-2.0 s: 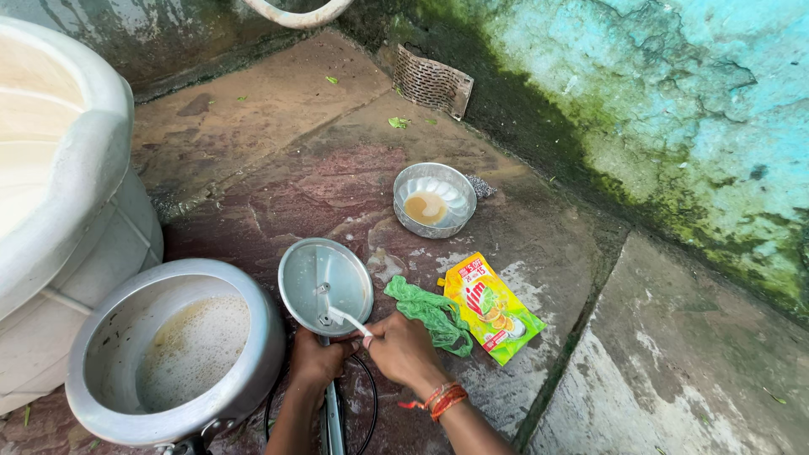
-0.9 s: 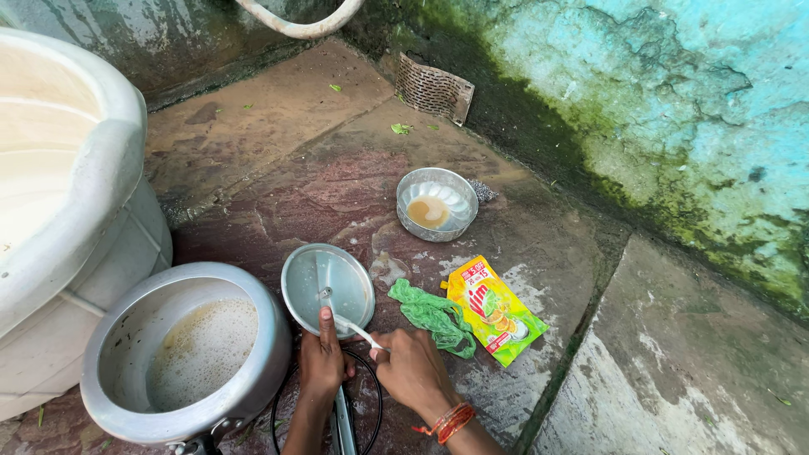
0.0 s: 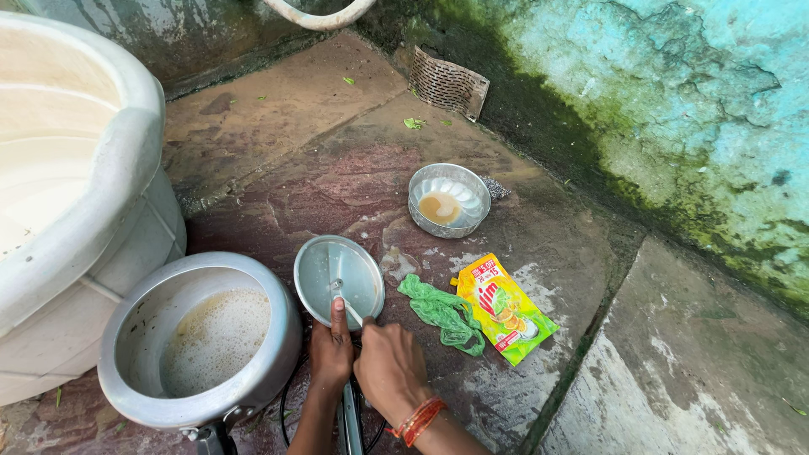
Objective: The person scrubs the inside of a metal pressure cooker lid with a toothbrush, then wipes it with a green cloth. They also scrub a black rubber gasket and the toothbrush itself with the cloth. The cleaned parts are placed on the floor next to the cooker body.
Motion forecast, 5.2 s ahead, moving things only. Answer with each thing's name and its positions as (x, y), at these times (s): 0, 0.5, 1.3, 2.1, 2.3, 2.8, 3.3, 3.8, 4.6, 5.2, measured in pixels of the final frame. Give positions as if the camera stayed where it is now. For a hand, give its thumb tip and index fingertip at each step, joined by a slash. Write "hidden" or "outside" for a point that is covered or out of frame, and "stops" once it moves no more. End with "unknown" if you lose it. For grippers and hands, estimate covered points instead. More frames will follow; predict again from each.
white toothbrush: (358, 318) (359, 333) (382, 392) (382, 401) (380, 401) (382, 406) (392, 404) (365, 341) (359, 342) (374, 336)
right hand: (376, 348)/(371, 339) (364, 362)/(366, 355) (356, 355)/(364, 371) (351, 347)/(355, 350) (350, 349)/(356, 353) (353, 353)/(356, 356) (354, 353)/(362, 354) (357, 344)/(367, 358) (360, 348)/(368, 362) (369, 342)/(382, 350)

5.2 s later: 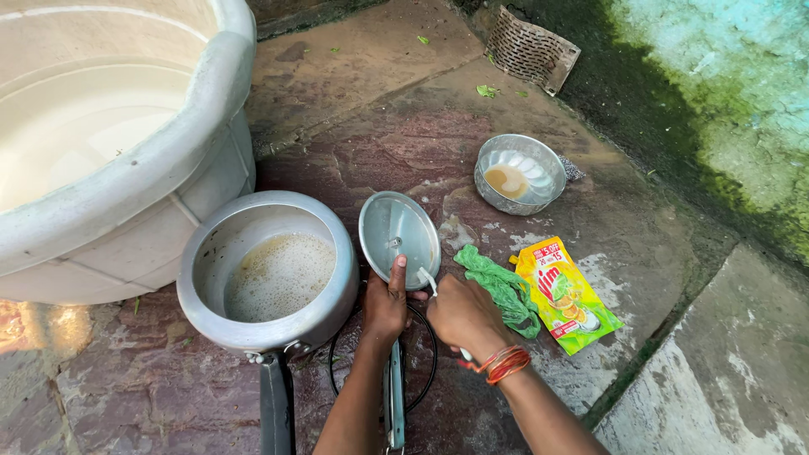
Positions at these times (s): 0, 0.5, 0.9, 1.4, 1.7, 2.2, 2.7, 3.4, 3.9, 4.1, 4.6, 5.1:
metal pressure cooker lid: (398, 241) (399, 237) (400, 237) (401, 236) (404, 239) (406, 239) (440, 221) (414, 237) (408, 225) (405, 226) (403, 234) (400, 236)
white toothbrush: (436, 294) (422, 294) (424, 293) (435, 291) (444, 289) (429, 291) (529, 255) (460, 288) (442, 265) (442, 270) (442, 280) (436, 277)
left hand: (401, 253)/(394, 257) (401, 252)/(399, 262) (398, 248)/(412, 278) (395, 250)/(405, 269) (398, 252)/(409, 271) (401, 248)/(415, 283) (445, 277)/(401, 222) (424, 278)/(403, 249) (415, 242)/(400, 202) (416, 242)/(402, 201) (415, 260)/(401, 211) (414, 288)/(399, 213)
right hand: (431, 299)/(442, 309) (422, 302)/(434, 326) (418, 301)/(416, 315) (424, 291)/(430, 303) (434, 293)/(437, 297) (421, 298)/(413, 303) (513, 233)/(498, 224) (455, 275)/(446, 264) (442, 264)/(430, 269) (441, 260)/(429, 266) (438, 260)/(431, 275) (434, 255)/(431, 275)

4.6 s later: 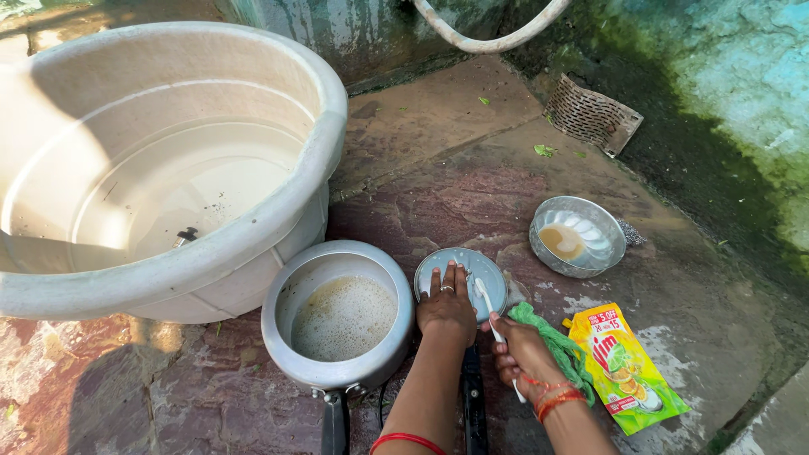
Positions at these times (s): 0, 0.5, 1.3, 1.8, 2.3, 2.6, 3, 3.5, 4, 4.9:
white toothbrush: (498, 336) (491, 333) (502, 330) (500, 312) (503, 310) (510, 321) (503, 332) (531, 358) (499, 370) (499, 370)
green cloth: (557, 346) (557, 346) (557, 346) (557, 346) (557, 346) (557, 346) (557, 346) (557, 346) (545, 348) (442, 264)
left hand: (470, 312)/(459, 264) (467, 339)/(455, 264) (473, 336)/(461, 261) (471, 336)/(461, 261) (474, 337)/(463, 261) (473, 336)/(463, 261) (473, 335)/(463, 260) (456, 348)/(467, 292) (490, 360)/(469, 337) (419, 275)/(406, 263)
right hand: (492, 315)/(484, 329) (488, 309)/(484, 327) (494, 310)/(498, 334) (492, 291)/(493, 315) (493, 290)/(496, 316) (496, 298)/(501, 325) (499, 313)/(503, 342) (524, 329)/(513, 353) (554, 377)/(555, 339) (457, 253)/(441, 238)

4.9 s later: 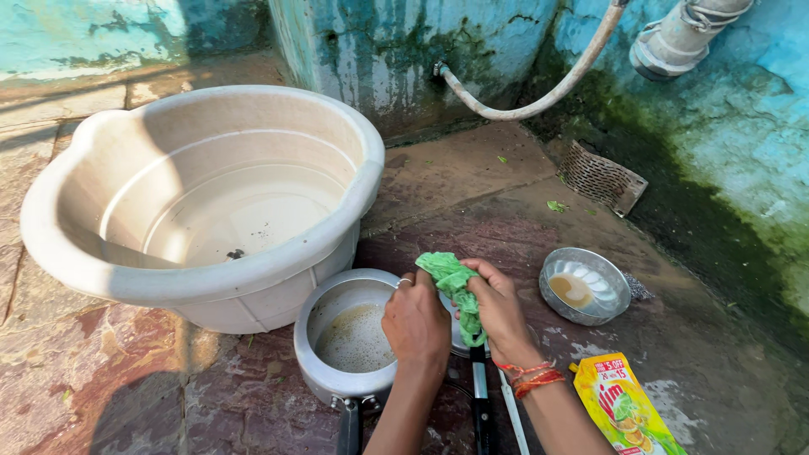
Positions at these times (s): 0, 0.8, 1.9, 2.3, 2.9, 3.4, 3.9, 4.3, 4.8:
metal pressure cooker lid: (463, 322) (463, 322) (463, 322) (468, 320) (466, 327) (460, 330) (465, 343) (456, 327) (455, 323)
green cloth: (456, 288) hidden (479, 346) (470, 434) (471, 428) (455, 387) (457, 408) (443, 368) (445, 320)
left hand: (436, 299)/(426, 288) (341, 314)/(336, 312) (451, 295)/(459, 318) (468, 387)/(463, 379) (437, 346)/(470, 383) (426, 348)/(471, 385) (442, 356)/(478, 386) (434, 364)/(464, 377) (448, 362)/(456, 386)
right hand: (469, 284)/(456, 271) (378, 374)/(378, 369) (473, 337)/(470, 342) (475, 437)/(480, 407) (472, 427)/(474, 411) (460, 397)/(468, 361) (459, 417)/(457, 409) (452, 380)/(442, 363) (456, 347)/(440, 330)

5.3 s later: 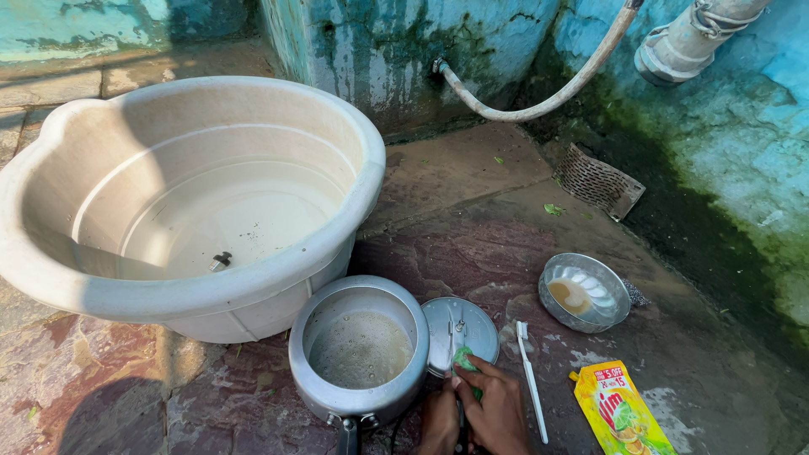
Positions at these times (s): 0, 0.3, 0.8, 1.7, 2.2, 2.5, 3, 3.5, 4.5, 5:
metal pressure cooker lid: (456, 337) (462, 336) (461, 337) (495, 308) (497, 350) (506, 362) (510, 368) (499, 362) stops
green cloth: (465, 364) (476, 345) (477, 365) (572, 332) (523, 344) (500, 362) (511, 382) (508, 385) (507, 324) (509, 342)
left hand: (446, 368)/(466, 392) (454, 387)/(464, 387) (451, 384)/(464, 377) (471, 385)/(471, 370) (459, 411)/(457, 401) (488, 407)/(467, 379) (480, 406)/(465, 394) (481, 388)/(456, 369) (477, 380)/(462, 364) (477, 381)/(461, 369)
right hand: (460, 382)/(457, 364) (471, 352)/(470, 341) (470, 365)/(468, 353) (608, 339)/(597, 305) (531, 351)/(517, 328) (515, 389)/(495, 368) (519, 403)/(498, 390) (513, 409)/(504, 377) (504, 331)/(516, 309) (512, 353)/(521, 330)

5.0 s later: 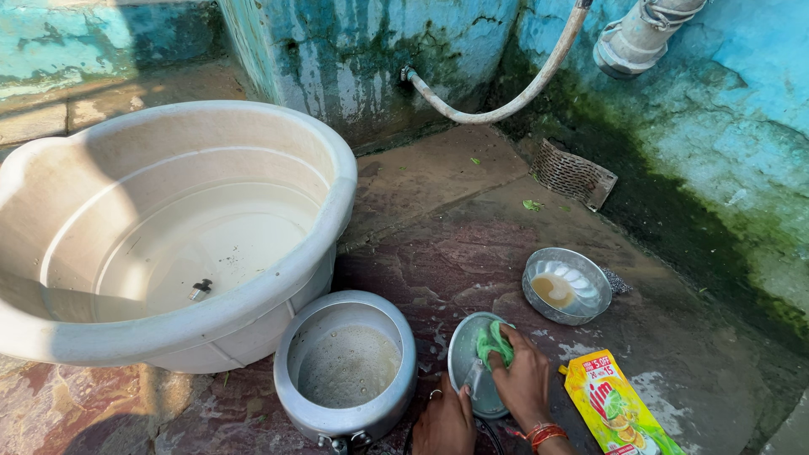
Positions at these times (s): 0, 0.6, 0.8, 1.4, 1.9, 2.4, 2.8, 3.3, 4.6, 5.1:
green cloth: (493, 344) (464, 339) (457, 375) (449, 331) (480, 383) (499, 335) (496, 366) (478, 404) (470, 374) (469, 374)
right hand: (497, 354)/(503, 330) (477, 360)/(467, 333) (458, 392)/(444, 379) (470, 350)/(446, 334) (479, 412)/(481, 388) (478, 352)/(488, 323) (491, 368)/(495, 345) (482, 389)/(475, 372) (469, 373)/(471, 362) (478, 395)/(474, 380)

